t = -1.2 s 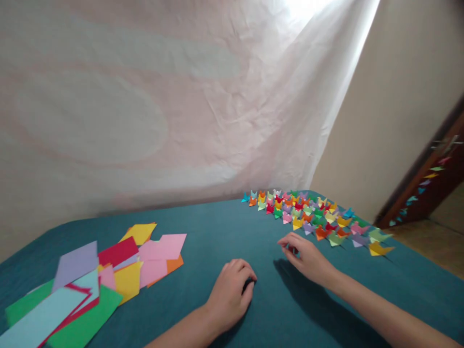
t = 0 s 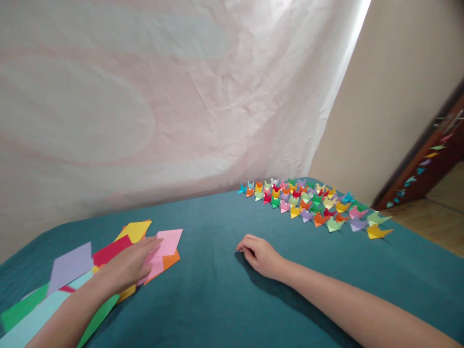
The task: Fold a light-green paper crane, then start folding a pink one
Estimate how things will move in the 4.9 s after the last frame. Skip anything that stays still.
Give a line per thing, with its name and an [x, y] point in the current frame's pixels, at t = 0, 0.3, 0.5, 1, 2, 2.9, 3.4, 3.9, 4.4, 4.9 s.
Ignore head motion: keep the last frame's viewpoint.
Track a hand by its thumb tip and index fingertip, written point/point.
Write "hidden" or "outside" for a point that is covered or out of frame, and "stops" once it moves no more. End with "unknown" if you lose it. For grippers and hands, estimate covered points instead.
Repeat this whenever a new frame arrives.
pink origami paper square: [168, 242] [169, 241] [169, 238] [184, 235] [224, 265] [225, 261] stops
left hand: [148, 262]/[162, 242] [154, 256]/[169, 246] [155, 254]/[168, 246] [170, 248]/[179, 241] [218, 278]/[219, 279] [217, 269]/[219, 259] [236, 308]/[237, 268] stops
right hand: [248, 251]/[237, 254] [248, 250]/[237, 253] [248, 250]/[237, 253] [247, 251]/[236, 250] [239, 270]/[237, 275] [238, 261]/[243, 266] [239, 260]/[243, 264] [238, 258]/[242, 262] [239, 258]/[242, 260] [239, 257]/[242, 258]

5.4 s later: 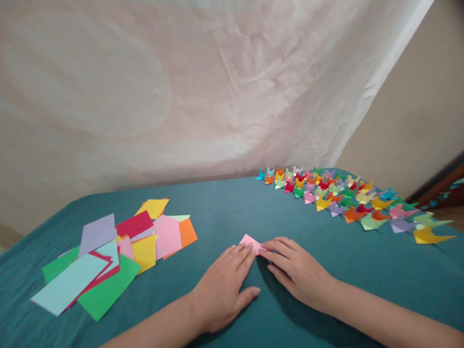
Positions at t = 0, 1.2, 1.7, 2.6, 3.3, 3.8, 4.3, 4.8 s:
left hand: [260, 294]/[261, 255] [261, 292]/[264, 255] [263, 292]/[264, 256] [266, 297]/[263, 258] [266, 295]/[263, 258] [265, 295]/[264, 257] [260, 289]/[258, 260] [245, 286]/[244, 262]
right hand: [273, 265]/[258, 258] [271, 268]/[260, 255] [270, 269]/[258, 254] [274, 270]/[268, 259] [288, 255]/[276, 253] [277, 269]/[258, 259] stops

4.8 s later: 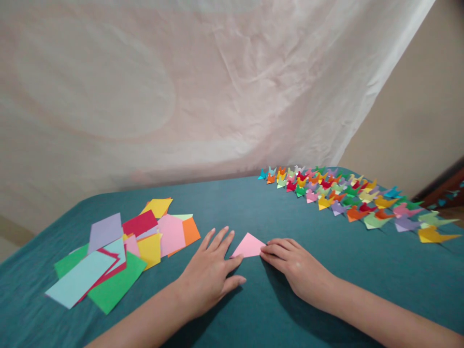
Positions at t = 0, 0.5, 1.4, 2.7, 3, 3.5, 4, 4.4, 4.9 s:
pink origami paper square: [249, 246] [248, 248] [252, 249] [254, 251] [253, 249] [252, 255] [255, 256] [252, 250] [252, 247]
left hand: [246, 281]/[245, 258] [218, 278]/[231, 265] [241, 265]/[249, 239] [241, 261]/[251, 247] [237, 260]/[250, 246] [238, 259]/[252, 254] [244, 264]/[249, 263] [245, 263]/[249, 264] [243, 256]/[249, 244]
right hand: [276, 264]/[258, 256] [275, 264]/[258, 257] [274, 258]/[262, 243] [270, 269]/[259, 266] [272, 266]/[261, 263] [276, 262]/[262, 260] [274, 262]/[263, 260] [270, 261]/[263, 265] [264, 244]/[271, 254]

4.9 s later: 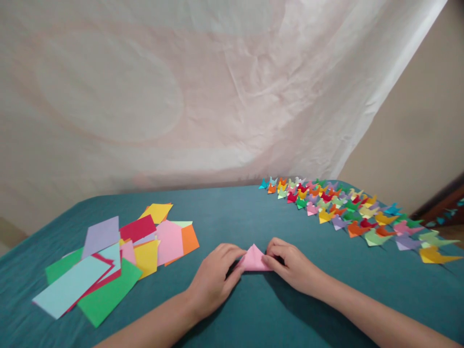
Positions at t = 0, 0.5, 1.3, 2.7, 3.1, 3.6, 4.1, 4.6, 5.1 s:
pink origami paper square: [254, 260] [257, 260] [258, 260] [254, 254] [257, 259] [258, 257] [256, 245] stops
left hand: [245, 270]/[251, 257] [262, 310]/[266, 265] [262, 310]/[266, 264] [262, 311]/[265, 268] [260, 310]/[265, 266] [251, 269]/[262, 262] [250, 256]/[260, 248] stops
right hand: [265, 257]/[272, 269] [265, 256]/[272, 264] [266, 256]/[272, 263] [260, 264]/[252, 252] [270, 271]/[259, 263] [272, 271]/[265, 268] [270, 255]/[261, 252] stops

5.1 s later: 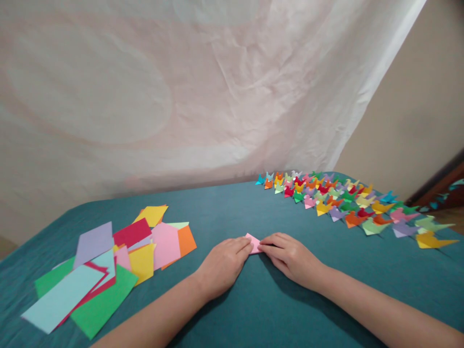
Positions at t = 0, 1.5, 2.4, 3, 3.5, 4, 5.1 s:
left hand: [247, 257]/[256, 246] [253, 269]/[257, 247] [255, 274]/[256, 247] [255, 274]/[256, 247] [254, 272]/[260, 256] [241, 265]/[244, 261] [230, 258]/[236, 261]
right hand: [270, 254]/[257, 251] [263, 268]/[253, 254] [273, 264]/[273, 259] [274, 259]/[258, 254] [273, 260]/[257, 254] [271, 259]/[257, 256] [279, 250]/[273, 259]

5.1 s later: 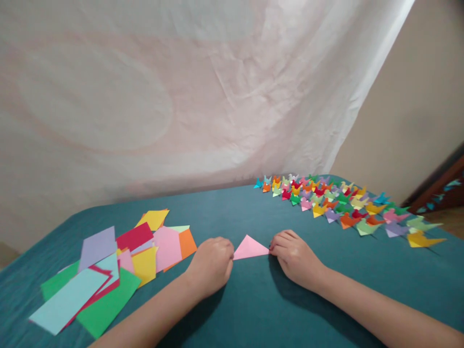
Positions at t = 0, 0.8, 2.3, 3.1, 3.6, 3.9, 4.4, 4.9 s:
pink origami paper square: [249, 248] [252, 251] [256, 253] [258, 255] [260, 255] [258, 255] [255, 249] [262, 246]
left hand: [230, 258]/[235, 262] [245, 262]/[252, 242] [248, 261]/[254, 258] [241, 258]/[249, 262] [250, 266]/[256, 265] [249, 263]/[254, 263] [245, 255]/[250, 254] [261, 277]/[266, 255]
right hand: [276, 250]/[270, 259] [268, 258]/[262, 242] [266, 256]/[264, 258] [272, 249]/[262, 246] [271, 249]/[262, 249] [270, 255]/[260, 255] [268, 252]/[264, 259] [268, 242]/[268, 248]

